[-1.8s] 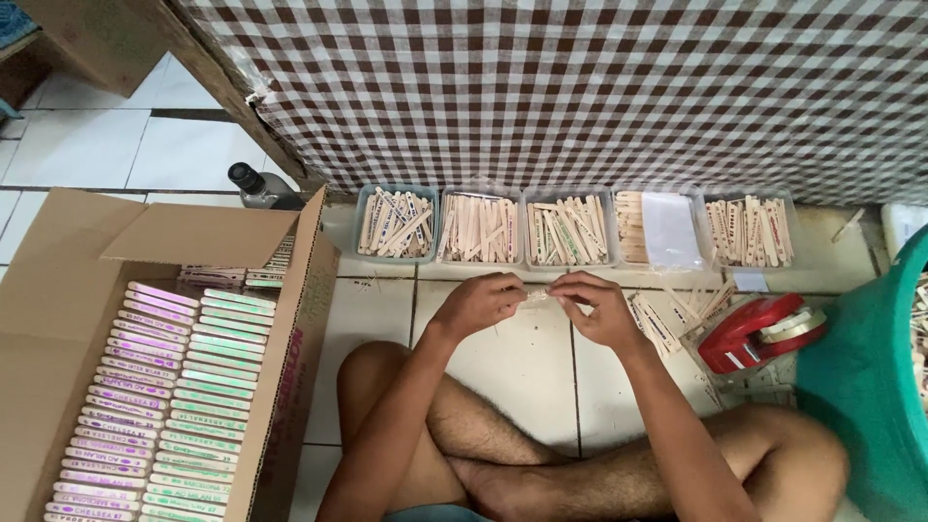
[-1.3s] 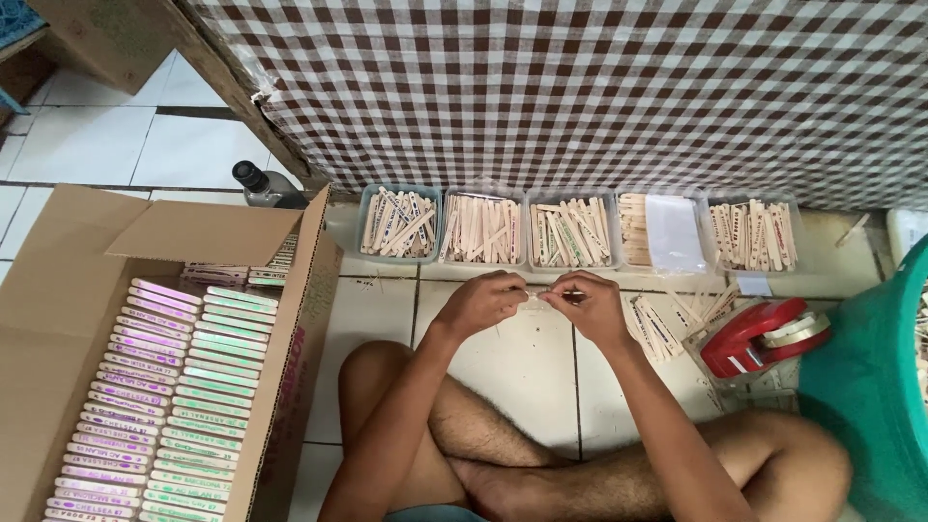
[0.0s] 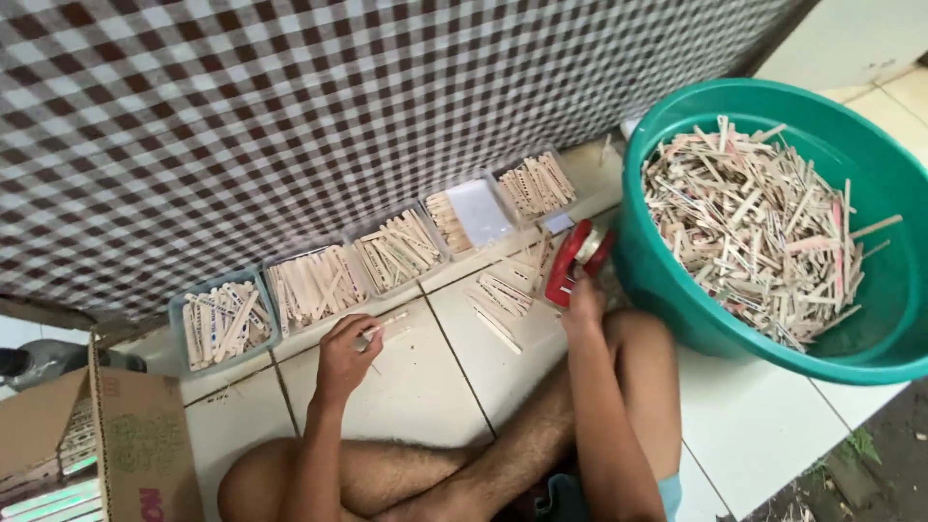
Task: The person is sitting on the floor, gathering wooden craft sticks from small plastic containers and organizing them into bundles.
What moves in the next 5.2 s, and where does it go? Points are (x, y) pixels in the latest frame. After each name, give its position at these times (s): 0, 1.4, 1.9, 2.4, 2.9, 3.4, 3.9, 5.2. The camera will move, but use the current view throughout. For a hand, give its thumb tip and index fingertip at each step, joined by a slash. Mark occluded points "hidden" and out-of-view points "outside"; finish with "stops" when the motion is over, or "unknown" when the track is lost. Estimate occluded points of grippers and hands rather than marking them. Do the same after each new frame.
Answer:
small flat bundle of printed craft sticks: (384, 326) (387, 328) (396, 334) (405, 334) (397, 333) (392, 329) (390, 319) outside
left hand: (381, 331)/(380, 322) (380, 341)/(380, 330) (371, 361)/(374, 352) (374, 361)/(380, 353) (367, 354)/(373, 342) (365, 347)/(367, 332) (374, 347)/(368, 330) (102, 464)/(117, 448)
right hand: (582, 268)/(581, 273) (528, 298)/(525, 297) (391, 354)/(388, 355) (396, 352)/(395, 354) (395, 352)/(392, 354) (382, 336)/(385, 340) (384, 342)/(394, 333) outside

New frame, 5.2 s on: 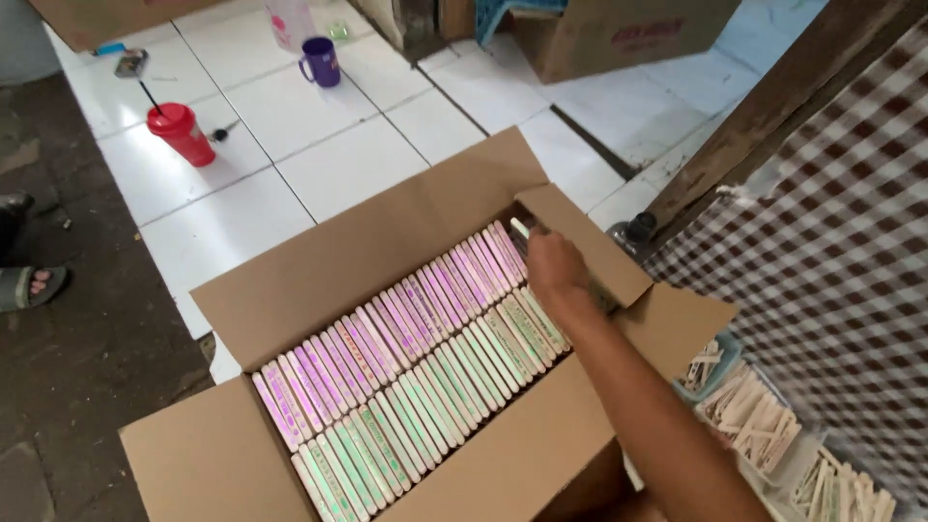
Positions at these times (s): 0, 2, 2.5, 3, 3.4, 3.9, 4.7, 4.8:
small flat bundle of printed craft sticks: (523, 232) hidden hidden hidden hidden (564, 242) stops
tangled handful of wooden craft sticks: hidden outside outside outside outside (660, 417) (687, 434) (689, 437)
left hand: (571, 316)/(573, 314) (676, 344)/(679, 339) unknown
right hand: (543, 256)/(546, 241) outside outside outside outside (680, 464)/(694, 435) (752, 517)/outside outside

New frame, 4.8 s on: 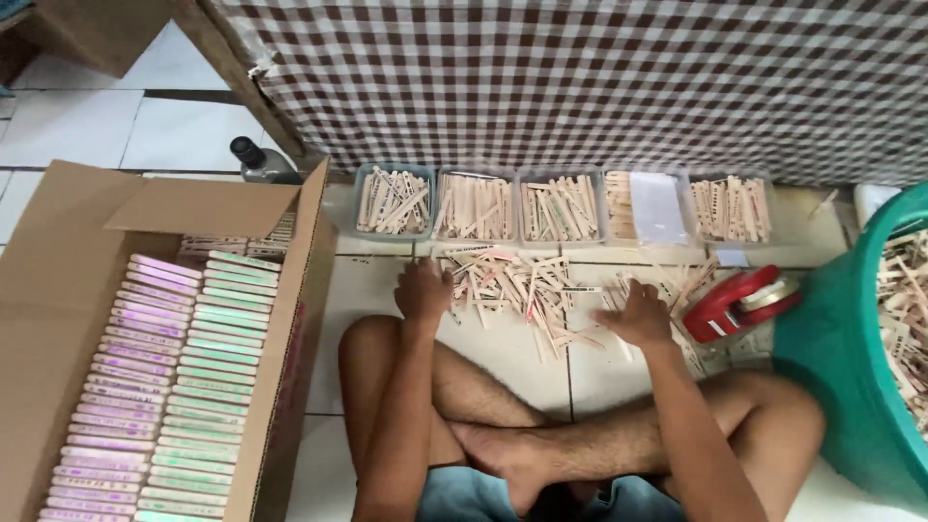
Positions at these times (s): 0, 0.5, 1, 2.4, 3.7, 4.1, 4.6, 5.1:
tangled handful of wooden craft sticks: (510, 287) (510, 287) (501, 282) (492, 292) (485, 281) (464, 281) (441, 278) (442, 283)
fanned bunch of printed craft sticks: hidden (616, 302) (531, 279) (539, 243) (550, 313) (560, 305) (574, 311) (621, 286)
left hand: (449, 272)/(430, 270) (458, 288)/(427, 285) (475, 294)/(471, 307) (481, 255)/(474, 249) (505, 325)/(518, 292) (490, 313)/(493, 292) (498, 320)/(519, 278) (528, 328)/(536, 293)
right hand: (595, 313)/(633, 279) (619, 317)/(643, 307) (530, 300)/(536, 276) (512, 263)/(519, 262) (548, 342)/(552, 292) (555, 323)/(565, 296) (578, 329)/(588, 309) (597, 295)/(600, 295)

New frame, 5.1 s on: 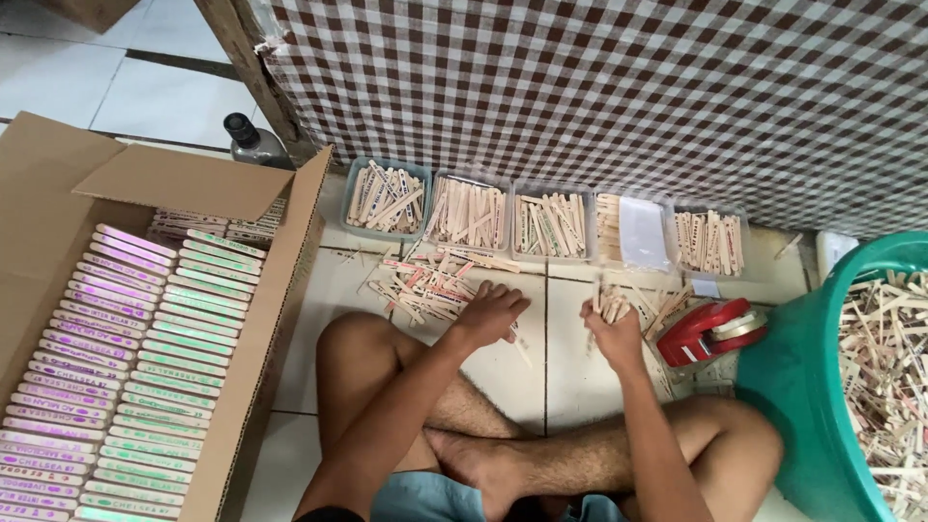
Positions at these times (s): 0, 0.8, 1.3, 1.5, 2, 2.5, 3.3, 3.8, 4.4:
fanned bunch of printed craft sticks: (609, 307) (593, 308) (568, 313) (553, 309) (546, 307) (539, 327) (537, 324) (536, 322) (539, 311)
left hand: (511, 340)/(523, 306) (516, 314)/(521, 303) (510, 277)/(515, 285) (520, 284)/(516, 288) (555, 299)/(556, 268) (580, 275)/(566, 296) (577, 316)/(573, 310) (569, 322)/(569, 294) (545, 289)/(539, 259)
right hand: (584, 314)/(587, 314) (575, 301)/(578, 300) (544, 308)/(548, 307) (531, 309)/(534, 306) (530, 319)/(531, 303) (560, 314)/(547, 281) (592, 379)/(589, 354) (535, 333)/(537, 315) (521, 323)/(526, 312)

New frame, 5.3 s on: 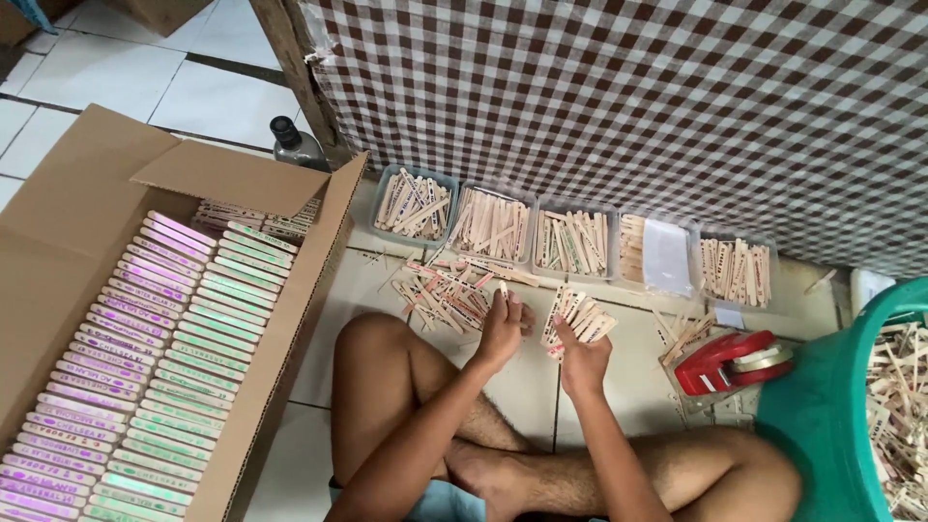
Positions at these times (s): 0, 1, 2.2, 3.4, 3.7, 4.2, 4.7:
fanned bunch of printed craft sticks: (579, 318) (557, 324) (574, 319) (574, 324) (566, 324) (596, 322) (583, 320)
aligned stack of printed craft sticks: (503, 293) (524, 306) stops
left hand: (515, 297)/(521, 303) (528, 305)/(537, 317) (538, 311)/(540, 311) (538, 314)/(533, 309) (539, 312)/(542, 312) (534, 306)/(535, 299) (534, 304)/(545, 307)
right hand: (552, 318)/(569, 310) (534, 325)/(540, 338) (559, 325)/(562, 318) (556, 317)/(560, 329) (549, 321)/(552, 330) (580, 318)/(588, 307) (567, 321)/(572, 315)

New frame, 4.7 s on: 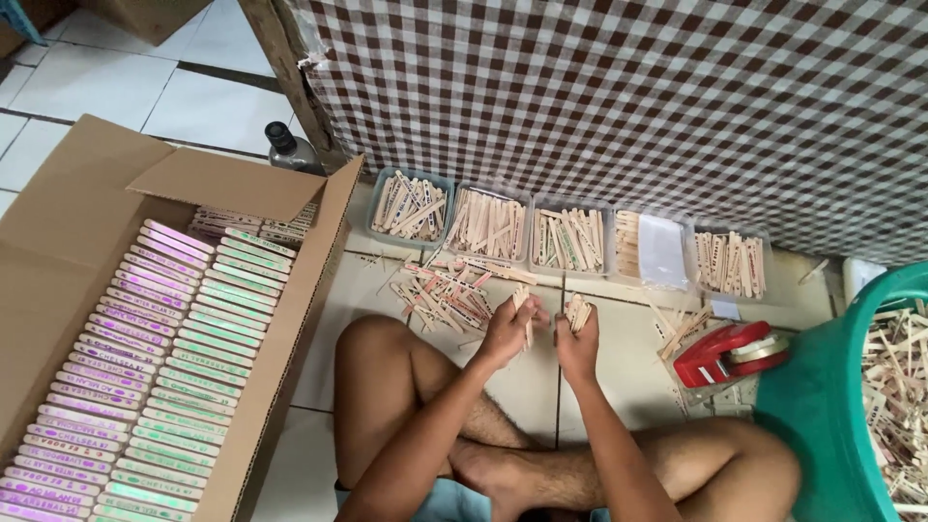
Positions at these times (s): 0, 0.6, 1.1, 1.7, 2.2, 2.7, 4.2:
right hand: (561, 314)/(566, 309) (564, 314)/(574, 307) (545, 314)/(548, 313) (562, 316)/(565, 306) (558, 319)/(562, 311) (557, 320)/(567, 311) (545, 322)/(551, 316)

